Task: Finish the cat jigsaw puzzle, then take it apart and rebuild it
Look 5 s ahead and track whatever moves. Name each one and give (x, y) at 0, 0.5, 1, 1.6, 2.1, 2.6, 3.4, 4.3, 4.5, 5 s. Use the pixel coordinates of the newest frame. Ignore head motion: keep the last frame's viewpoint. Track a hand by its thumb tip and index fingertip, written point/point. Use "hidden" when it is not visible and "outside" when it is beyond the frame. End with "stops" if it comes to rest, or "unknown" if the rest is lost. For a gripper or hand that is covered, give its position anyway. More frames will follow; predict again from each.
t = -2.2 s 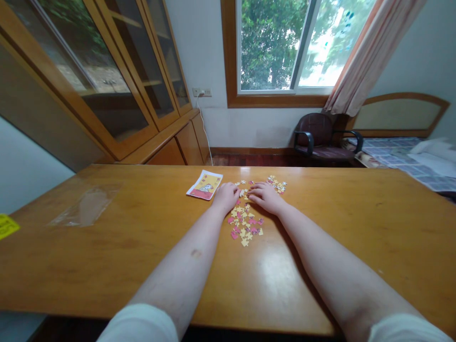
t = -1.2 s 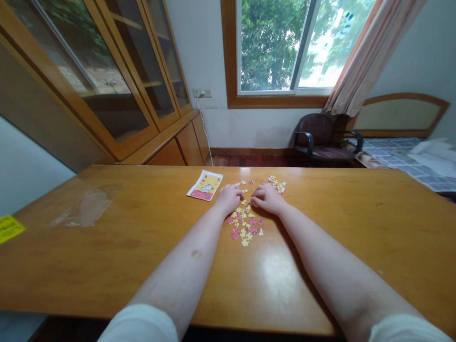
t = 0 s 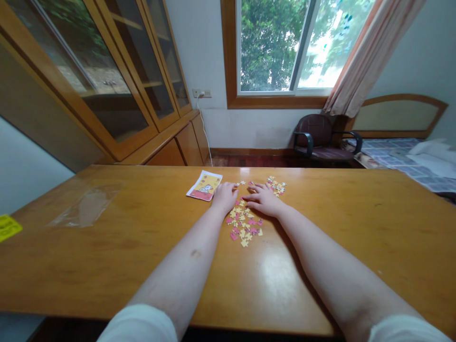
pile of multicolored puzzle pieces: (276, 185) (276, 185) (276, 185) (276, 185) (276, 185) (279, 184) (264, 187) (249, 186) (248, 185) (247, 181)
left hand: (237, 191)/(237, 188) (238, 194)/(237, 191) (237, 191)/(240, 190) (235, 190)/(238, 190) (234, 190)/(238, 189) (235, 190)/(238, 189) (235, 190)/(239, 190) (245, 198)/(249, 195) (241, 193)/(244, 192) (228, 190)/(224, 188)
right hand: (247, 204)/(243, 198) (256, 190)/(256, 189) (255, 190)/(255, 187) (245, 188)/(246, 183) (247, 180)/(247, 182) (254, 186)/(252, 184) (261, 187)/(262, 176) (246, 189)/(247, 177) unknown

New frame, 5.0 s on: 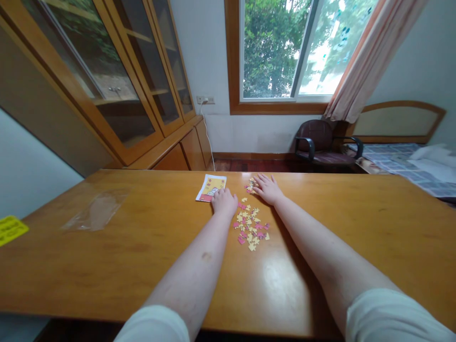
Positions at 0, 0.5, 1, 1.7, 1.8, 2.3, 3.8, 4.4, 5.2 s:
left hand: (234, 195)/(229, 193) (235, 195)/(227, 188) (235, 195)/(226, 188) (238, 190)/(238, 184) (236, 189)/(233, 185) (246, 213)/(248, 198) (234, 222)/(239, 225) (235, 218)/(241, 217) (238, 224)/(244, 229)
right hand: (253, 187)/(254, 177) (253, 194)/(262, 179) (249, 191)/(252, 177) (275, 183)/(275, 176) (276, 189)/(274, 183) (254, 221)/(255, 199) (261, 225)/(268, 224) (265, 223)/(262, 222) (265, 227)/(258, 230)

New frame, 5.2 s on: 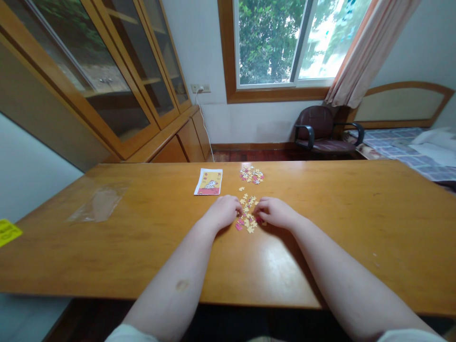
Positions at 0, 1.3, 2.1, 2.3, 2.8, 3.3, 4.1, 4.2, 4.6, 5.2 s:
group of yellow puzzle pieces: (248, 211) (245, 200) (249, 199) (250, 199) (248, 198) (247, 197) stops
left hand: (235, 212)/(242, 216) (246, 226)/(254, 235) (238, 209)/(245, 210) (245, 215)/(253, 216) (240, 211)/(248, 213) (236, 210)/(242, 210) (226, 203)/(231, 203) (226, 205)/(232, 205) (226, 203)/(233, 199) (225, 201)/(228, 200)
right hand: (261, 214)/(255, 217) (261, 218)/(252, 221) (266, 215)/(259, 220) (264, 219)/(255, 222) (257, 208)/(258, 207) (263, 206)/(257, 208) (264, 206)/(254, 207) (262, 206)/(253, 207) (264, 198)/(260, 199) (263, 197)/(260, 197)

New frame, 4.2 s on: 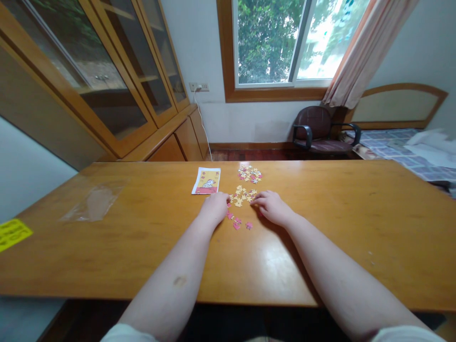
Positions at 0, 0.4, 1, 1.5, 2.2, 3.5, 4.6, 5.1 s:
group of pink puzzle pieces: (239, 222) (239, 222) (239, 222) (239, 222) (241, 221) (249, 220) (242, 219) (246, 219)
left hand: (224, 204)/(229, 204) (224, 202)/(231, 198) (223, 201)/(226, 199) (222, 198)/(226, 198) (235, 221)/(229, 212) (235, 226)/(239, 216) (234, 225)/(233, 221) (238, 231)/(233, 220)
right hand: (260, 205)/(251, 206) (262, 198)/(258, 199) (260, 196)/(258, 196) (260, 197)/(257, 197) (265, 216)/(265, 209) (267, 220)/(263, 217) (243, 228)/(244, 228) (245, 214)/(247, 214)

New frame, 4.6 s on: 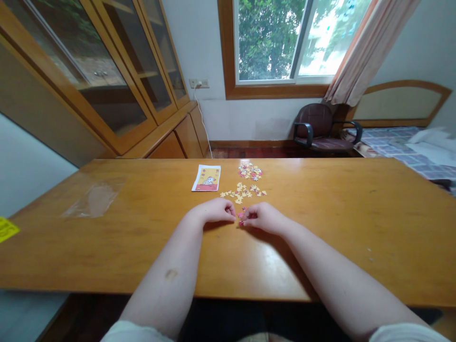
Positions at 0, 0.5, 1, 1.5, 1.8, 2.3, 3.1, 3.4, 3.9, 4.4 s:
pink puzzle piece: hidden hidden hidden (251, 221) (252, 226) (255, 226) (260, 226) (261, 225) (261, 225) hidden
right hand: (243, 225)/(244, 224) (245, 211)/(247, 212) (253, 226)/(248, 224) unknown

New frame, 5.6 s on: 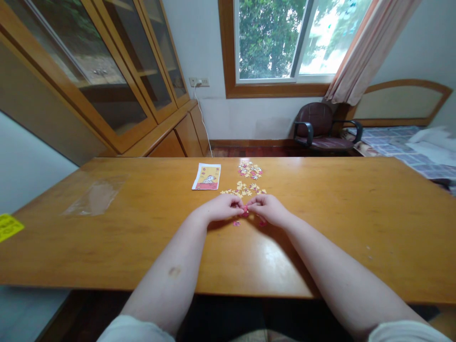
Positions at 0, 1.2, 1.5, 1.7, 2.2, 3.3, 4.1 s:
pink puzzle piece: (245, 207) (236, 218) stops
left hand: (243, 213)/(243, 214) (237, 216)/(233, 217) (238, 217)/(233, 217) (238, 218)/(233, 218) (237, 219)/(232, 218) (236, 220)/(230, 218) (235, 215)/(232, 214)
right hand: (246, 208)/(247, 210) (241, 250)/(239, 228) (240, 251)/(239, 229) (240, 251)/(239, 229) (240, 252)/(238, 229) (268, 207)/(269, 209) (262, 214)/(266, 216)

